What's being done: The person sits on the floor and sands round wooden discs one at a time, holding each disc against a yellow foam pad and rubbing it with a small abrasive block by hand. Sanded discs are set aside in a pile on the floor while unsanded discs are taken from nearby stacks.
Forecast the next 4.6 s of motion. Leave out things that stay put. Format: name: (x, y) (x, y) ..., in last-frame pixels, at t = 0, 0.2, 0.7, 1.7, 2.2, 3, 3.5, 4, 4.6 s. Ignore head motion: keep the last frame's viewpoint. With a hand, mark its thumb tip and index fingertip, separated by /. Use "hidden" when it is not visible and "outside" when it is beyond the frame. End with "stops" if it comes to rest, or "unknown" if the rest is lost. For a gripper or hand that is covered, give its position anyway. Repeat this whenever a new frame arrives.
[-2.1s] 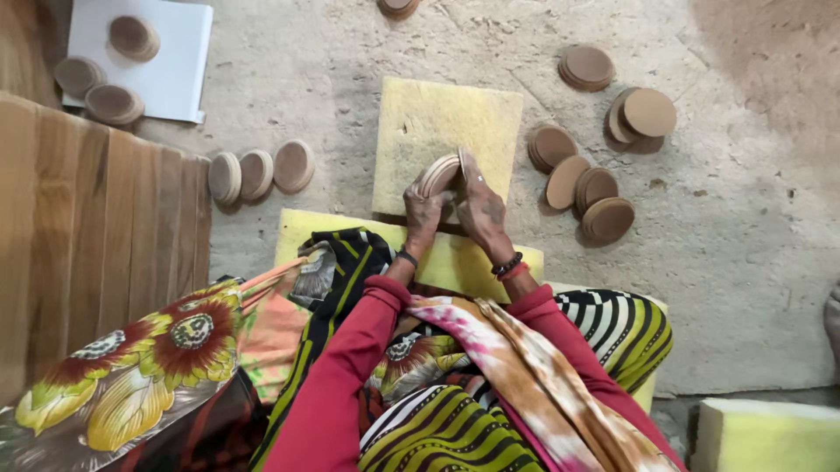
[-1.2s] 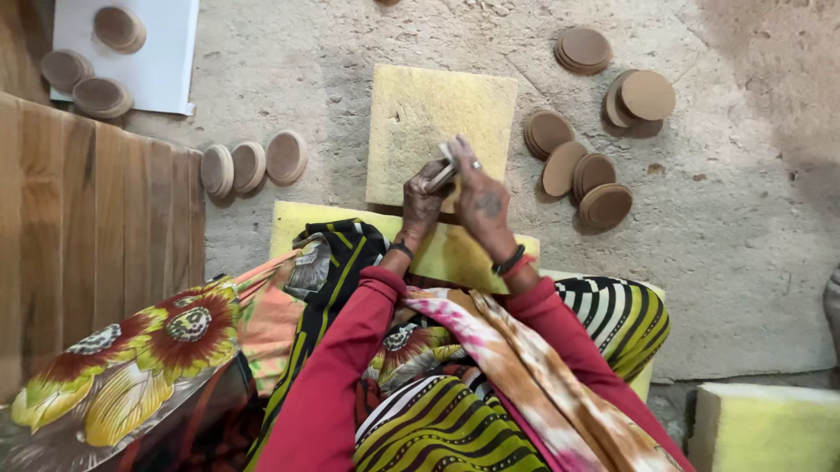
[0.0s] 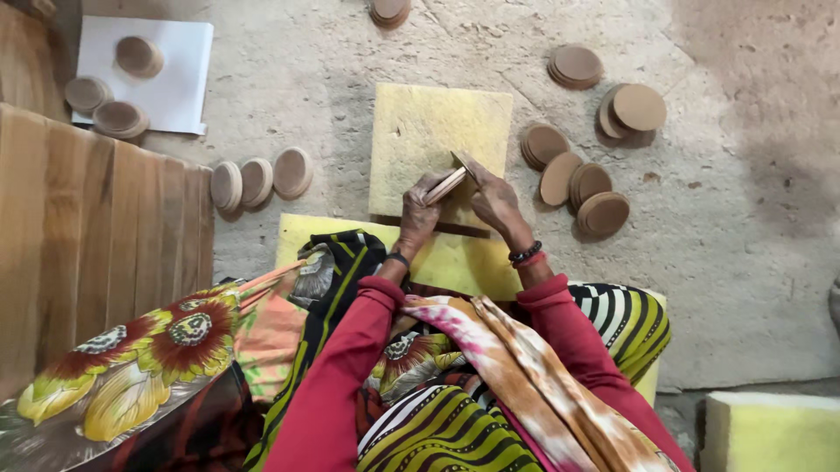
stack of round wooden discs: (444, 185) (446, 184) (433, 199) (431, 183) (438, 181) (431, 186) (435, 183) (458, 173) (451, 181)
small grey abrasive piece: (462, 163) (455, 160) (439, 179) (444, 167) (455, 163) (439, 165) (442, 162) (472, 150) (461, 154)
left hand: (443, 192)/(451, 171) (444, 203)/(444, 178) (446, 202)/(446, 199) (446, 194)/(441, 177) (450, 197)/(442, 176) (442, 193)/(442, 169) (444, 193)/(448, 169) (470, 184)/(466, 164) (456, 193)/(459, 175)
right hand: (476, 186)/(465, 152) (471, 193)/(461, 160) (457, 208)/(450, 170) (451, 206)/(452, 158) (456, 194)/(457, 151) (454, 206)/(438, 162) (457, 203)/(443, 161) (489, 181)/(469, 130) (477, 188)/(465, 143)

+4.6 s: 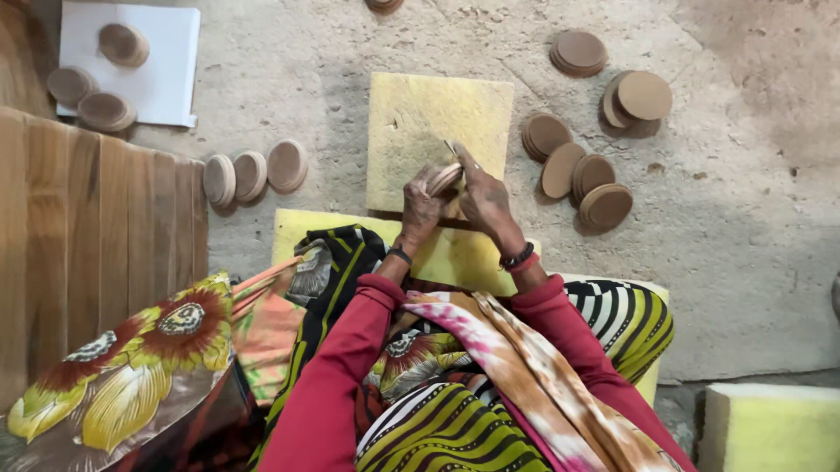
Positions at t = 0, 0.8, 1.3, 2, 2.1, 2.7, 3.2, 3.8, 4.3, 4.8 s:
small grey abrasive piece: (453, 151) (438, 160) (438, 159) (454, 152) (458, 153) (447, 155) (442, 158) (444, 157) (453, 154) (471, 146)
left hand: (449, 190)/(452, 171) (442, 180)/(443, 161) (453, 182)/(450, 165) (450, 186)/(443, 168) (453, 189)/(443, 167) (458, 180)/(463, 167) (460, 173)/(461, 167) (454, 185)/(462, 169) stops
right hand: (470, 184)/(457, 140) (450, 204)/(448, 157) (457, 199)/(452, 154) (449, 194)/(463, 145) (453, 193)/(460, 141) (465, 193)/(457, 145) (464, 190)/(456, 153) (461, 195)/(449, 148) (468, 183)/(456, 147) (489, 171)/(473, 140)

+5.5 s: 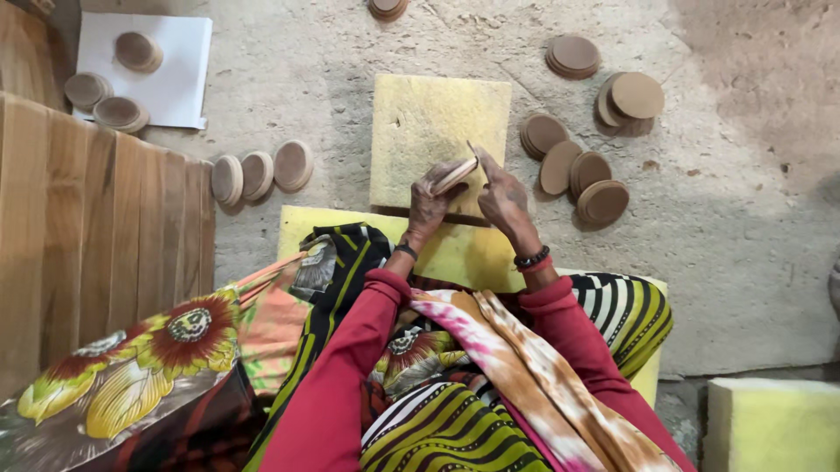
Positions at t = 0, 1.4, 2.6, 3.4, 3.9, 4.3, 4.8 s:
stack of round wooden discs: (453, 176) (430, 163) (450, 179) (461, 178) (458, 171) (456, 187) (458, 187)
small grey abrasive piece: (474, 153) (488, 152) (485, 184) (496, 185) (484, 144) (487, 166) (491, 172)
left hand: (460, 185)/(462, 164) (432, 163)/(421, 145) (452, 160)/(439, 135) (467, 162)/(453, 129) (467, 158)/(453, 129) (462, 170)/(453, 138) (467, 169)/(450, 142)
right hand: (489, 186)/(480, 149) (482, 172)/(498, 144) (476, 185)/(489, 184) (488, 178)/(498, 183) (474, 146)/(492, 145) (475, 166)/(491, 162) (481, 172)/(495, 174)

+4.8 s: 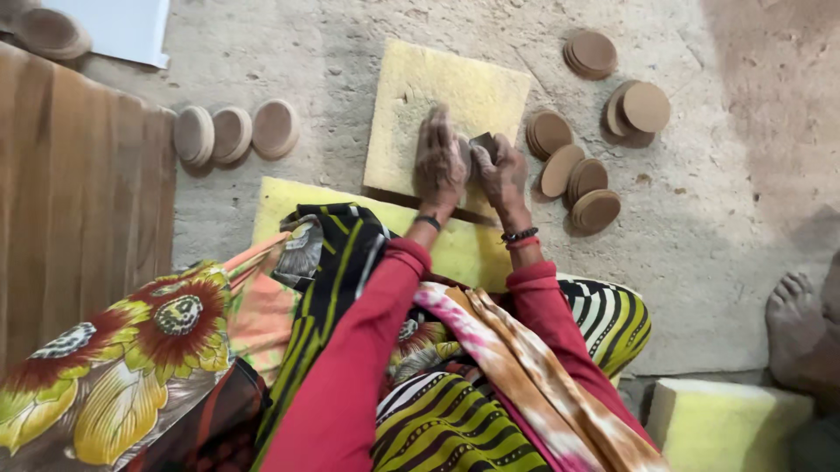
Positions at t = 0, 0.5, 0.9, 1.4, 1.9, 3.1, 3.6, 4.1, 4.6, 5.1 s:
stack of round wooden discs: (449, 159) (450, 151) (452, 158) (454, 145) (453, 136) (446, 143) (448, 150) (448, 150) (446, 147) (446, 139)
small grey abrasive piece: (483, 147) (479, 116) (486, 148) (491, 150) (485, 111) (470, 123) (481, 144) (481, 147) (479, 132) (468, 111)
left hand: (461, 141)/(447, 109) (455, 131)/(460, 93) (453, 141)/(462, 103) (453, 125)/(445, 95) (453, 116)/(460, 91) (445, 118)/(451, 84) (446, 128)/(452, 90) (446, 126)/(442, 95) (446, 125)/(445, 87) (445, 114)/(434, 85)
right hand: (473, 146)/(487, 149) (468, 118)/(484, 108) (479, 143)/(486, 145) (480, 148)/(491, 151) (476, 110)/(493, 109) (465, 121)/(475, 116) (471, 140)/(478, 143) (473, 150)/(480, 154) (469, 133)/(475, 135) (463, 116)/(470, 115)

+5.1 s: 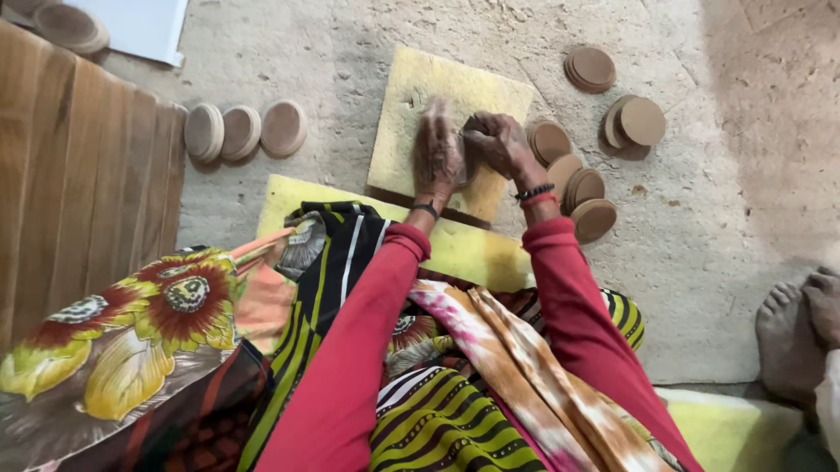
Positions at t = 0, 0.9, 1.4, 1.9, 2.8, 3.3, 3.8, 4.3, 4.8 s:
small grey abrasive piece: (472, 130) (486, 164) (476, 142) (469, 136) (492, 150) (474, 140) (475, 146) (476, 153) (492, 160)
left hand: (450, 132)/(441, 104) (456, 148)/(461, 113) (447, 144)/(432, 119) (460, 146)/(457, 114) (448, 145)/(437, 119) (451, 138)/(454, 109) (450, 145)/(456, 114) stops
right hand: (468, 135)/(474, 134) (479, 163)/(484, 168) (469, 140)/(477, 143) (470, 135)/(472, 131) (480, 151)/(487, 152) (471, 139)/(479, 138) (474, 147)/(477, 146) (475, 150)/(473, 150) (484, 162)/(486, 162)

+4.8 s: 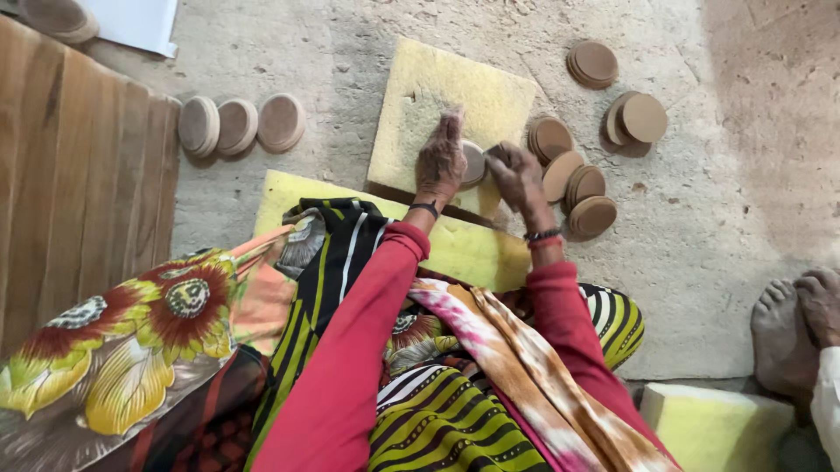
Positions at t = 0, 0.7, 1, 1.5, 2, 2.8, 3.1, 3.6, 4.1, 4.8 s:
stack of round wooden discs: (461, 164) (458, 158) (459, 155) (457, 155) (441, 159) (428, 151) (430, 151) (428, 152) (428, 150) (433, 157)
small grey abrasive piece: (495, 156) (494, 146) (495, 165) (486, 179) (479, 168) (463, 151) (460, 151) (461, 150) (466, 147) (454, 144)
left hand: (456, 144)/(459, 108) (451, 134)/(458, 104) (451, 133)/(457, 104) (455, 126)/(454, 105) (449, 180)/(437, 135) (435, 163)/(431, 136) (438, 163)/(435, 140) (435, 163)/(432, 140) (434, 162)/(429, 141) (444, 171)/(444, 143)
right hand: (487, 158)/(489, 158) (483, 146)/(483, 148) (487, 165)/(491, 173) (477, 182)/(481, 189) (473, 167)/(481, 169) (460, 152)/(467, 153) (458, 152)/(464, 151) (453, 150)/(459, 149) (461, 151)/(464, 145) (452, 145)/(456, 142)

